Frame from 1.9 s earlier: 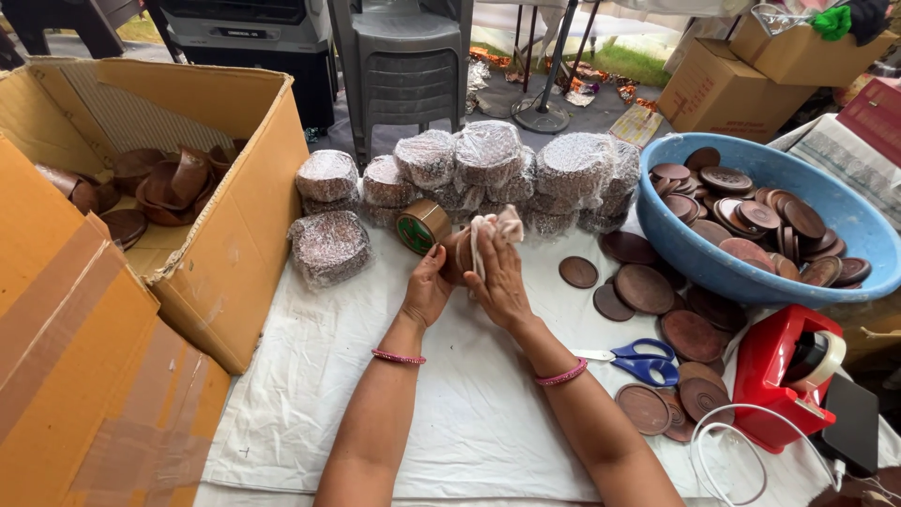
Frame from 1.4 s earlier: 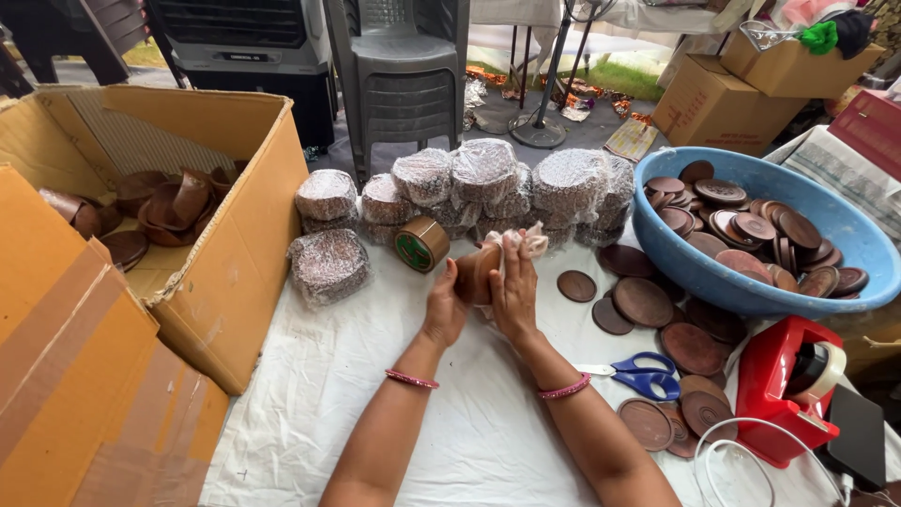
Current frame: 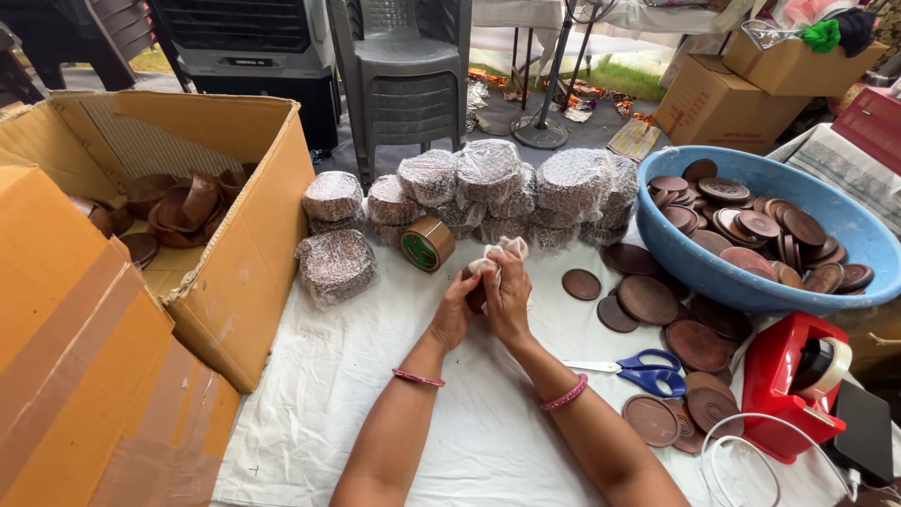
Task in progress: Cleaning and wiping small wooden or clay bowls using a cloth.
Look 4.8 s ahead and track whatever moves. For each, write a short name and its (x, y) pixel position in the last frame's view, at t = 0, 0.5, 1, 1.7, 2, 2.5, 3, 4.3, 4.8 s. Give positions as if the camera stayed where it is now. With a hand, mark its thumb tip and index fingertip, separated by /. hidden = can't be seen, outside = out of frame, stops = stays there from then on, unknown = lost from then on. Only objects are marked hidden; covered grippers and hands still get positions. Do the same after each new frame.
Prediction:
small brown wooden bowl: (479, 292) hidden hidden (464, 275) (479, 282) (490, 289) (476, 284) (481, 265) (487, 255)
pale pink wiping cloth: (501, 256) (480, 257) (496, 268) (482, 280) (511, 279) (501, 294) (487, 285) (497, 272) (518, 267)
left hand: (476, 273)/(486, 263) (451, 272)/(491, 259) (499, 290)/(505, 274) (428, 262)/(453, 254) (452, 263)/(477, 259) (464, 273)/(504, 268) (449, 266)/(487, 276) (486, 267)/(502, 280) (500, 273)/(497, 247)
right hand: (500, 265)/(496, 253) (461, 290)/(464, 259) (505, 263)/(504, 255) (482, 284)/(486, 275) (506, 267)/(514, 252) (507, 267)/(513, 250) (482, 274)/(494, 249) (498, 272)/(502, 260) (537, 258)/(541, 244)

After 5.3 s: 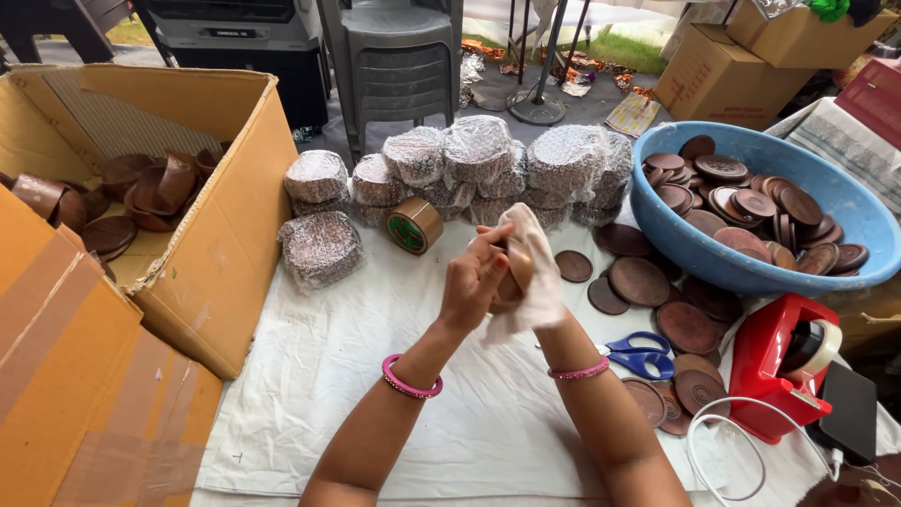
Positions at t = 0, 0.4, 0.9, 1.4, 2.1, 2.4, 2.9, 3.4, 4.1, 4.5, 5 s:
small brown wooden bowl: (507, 279) (485, 280) (502, 277) (481, 260) (480, 270) (479, 274) (463, 267) (479, 276) (464, 271) stops
pale pink wiping cloth: (532, 275) (509, 289) (518, 303) (517, 289) (480, 282) (511, 274) (491, 275) (500, 265) (481, 255) (482, 267) (494, 278)
left hand: (494, 257)/(501, 230) (473, 239)/(482, 252) (489, 250)/(493, 270) (494, 276)/(493, 265) (470, 270)/(484, 256) (449, 253)/(481, 252) (430, 255)/(457, 247) (456, 257)/(485, 254) (453, 262)/(473, 245) (451, 263)/(471, 252) (481, 276)/(458, 234)
right hand: (520, 230)/(502, 222) (492, 238)/(490, 235) (507, 243)/(480, 247) (519, 238)/(530, 231) (505, 244)/(498, 237) (518, 241)/(512, 236) (501, 246)/(498, 237) (508, 249)/(514, 232) (486, 253)/(498, 227) (488, 244)/(480, 234) (504, 240)/(492, 243)

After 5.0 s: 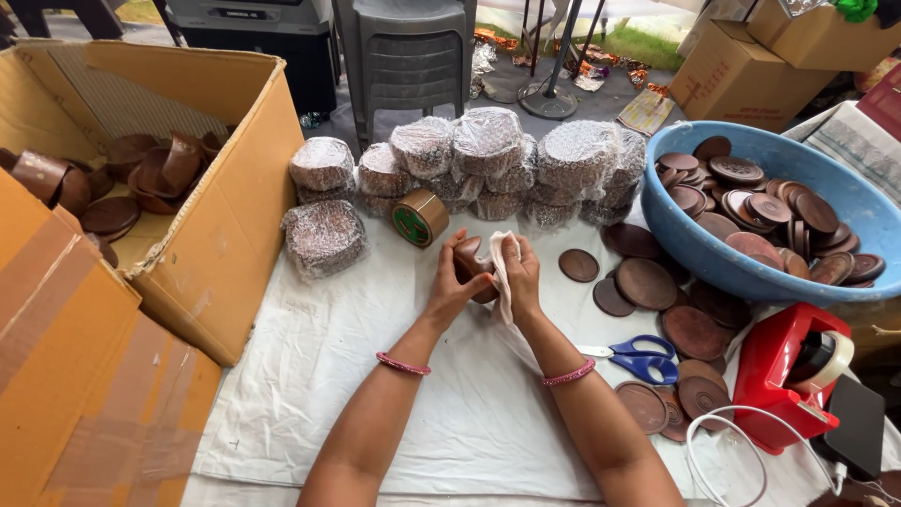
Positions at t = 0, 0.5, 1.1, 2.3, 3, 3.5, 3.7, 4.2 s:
small brown wooden bowl: (474, 269) (501, 285) (500, 275) (453, 262) (500, 234) (487, 247) (477, 238) (480, 252)
pale pink wiping cloth: (501, 275) (540, 284) (540, 284) (471, 281) (503, 246) (497, 261) (502, 264) (484, 246)
brown packing tape roll with green core: (420, 217) (420, 217) (295, 342) (288, 398) stops
left hand: (487, 272)/(465, 229) (526, 309)/(489, 243) (515, 306)/(492, 242) (399, 231)/(401, 208) (471, 228)/(494, 227) (478, 246)/(486, 219) (459, 237)/(473, 221) (457, 230)/(482, 223)
right hand: (511, 236)/(499, 239) (459, 226)/(474, 201) (324, 361)/(291, 359) (457, 265)/(461, 252) (495, 241)/(492, 233) (488, 254)/(493, 253) (501, 249)/(497, 255) (485, 279)/(477, 258)

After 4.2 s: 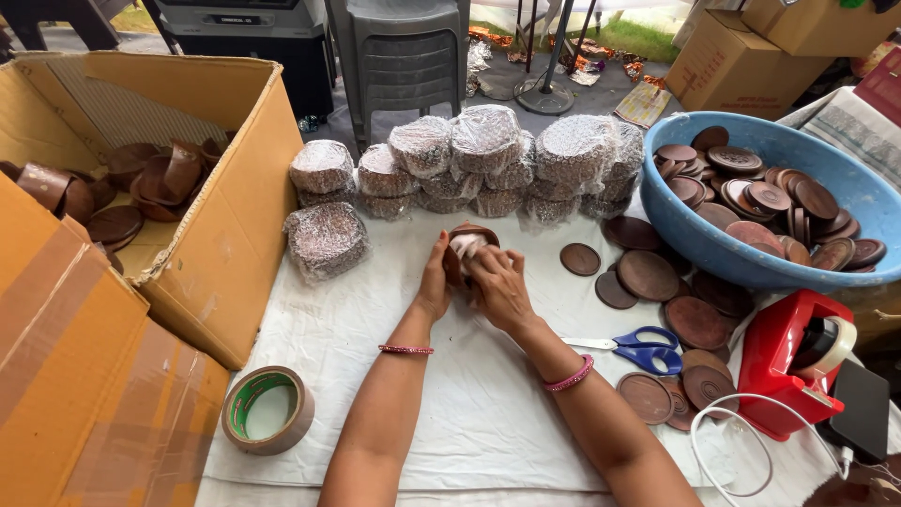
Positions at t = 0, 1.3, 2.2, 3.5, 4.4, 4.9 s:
pale pink wiping cloth: (467, 249) (488, 272) (479, 246) (486, 259) (467, 262) (465, 261)
left hand: (443, 233)/(469, 224) (463, 252)/(469, 223) (447, 238)/(471, 226) (465, 247)/(479, 228) (447, 240)/(470, 227) (447, 241)/(473, 232)
right hand: (472, 281)/(464, 260) (487, 268)/(490, 263) (482, 276)/(479, 252) (482, 274)/(480, 260) (473, 288)/(461, 275) (478, 277)/(473, 259)

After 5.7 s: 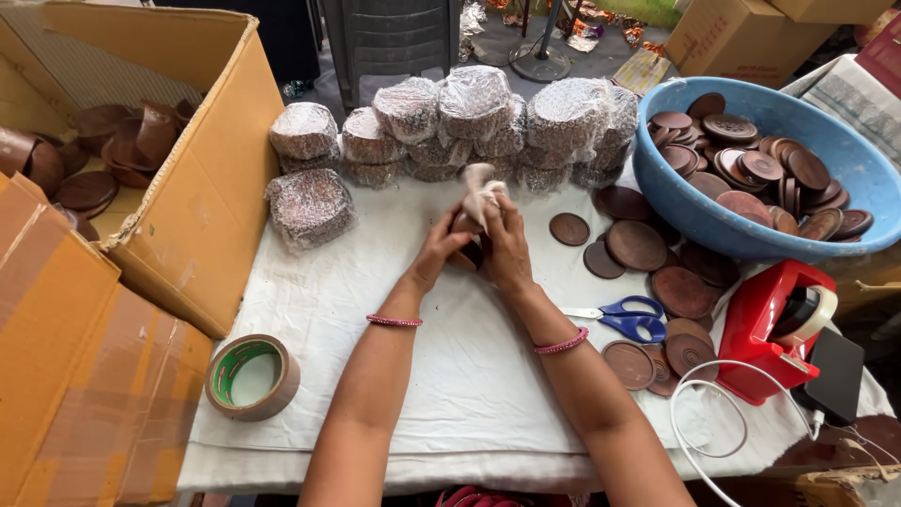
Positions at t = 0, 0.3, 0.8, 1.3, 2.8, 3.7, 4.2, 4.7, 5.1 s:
small brown wooden bowl: (467, 239) (474, 249) (479, 263) (478, 261) (480, 241) (491, 244) (489, 237) (484, 237) (479, 251)
pale pink wiping cloth: (481, 196) (476, 210) (475, 216) (480, 209) (490, 202) (504, 205) (515, 207) (505, 211) (504, 206)
left hand: (466, 234)/(469, 200) (475, 248)/(479, 226) (481, 239)/(474, 228) (475, 240)/(473, 232) (501, 257)/(481, 201) (474, 248)/(484, 208) (477, 246)/(476, 206) (496, 249)/(482, 204) (481, 253)/(479, 213)
right hand: (478, 230)/(489, 195) (489, 226)/(481, 207) (472, 241)/(460, 226) (476, 237)/(465, 220) (502, 227)/(498, 201) (513, 227)/(514, 201) (511, 224)/(518, 207) (510, 225)/(513, 210) (500, 223)/(496, 205)

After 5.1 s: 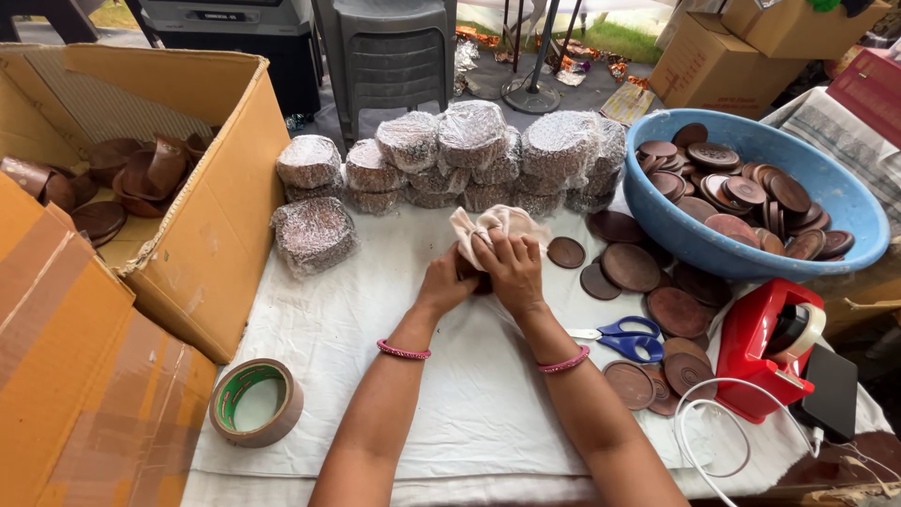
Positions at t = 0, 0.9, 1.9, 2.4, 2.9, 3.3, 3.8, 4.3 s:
small brown wooden bowl: (473, 273) (476, 265) (476, 262) (480, 265) (479, 265) (478, 256) (452, 241) (460, 250)
left hand: (475, 275)/(473, 237) (487, 275)/(472, 233) (483, 276)/(470, 223) (473, 267)/(466, 241) (491, 278)/(476, 222) (474, 256)/(467, 222) (452, 245)/(427, 218) (461, 262)/(452, 217)
right hand: (493, 247)/(488, 229) (500, 248)/(497, 232) (489, 255)/(503, 232) (505, 248)/(511, 232) (503, 246)/(502, 229) (497, 253)/(505, 238) (475, 252)/(490, 241) (468, 270)/(462, 250)

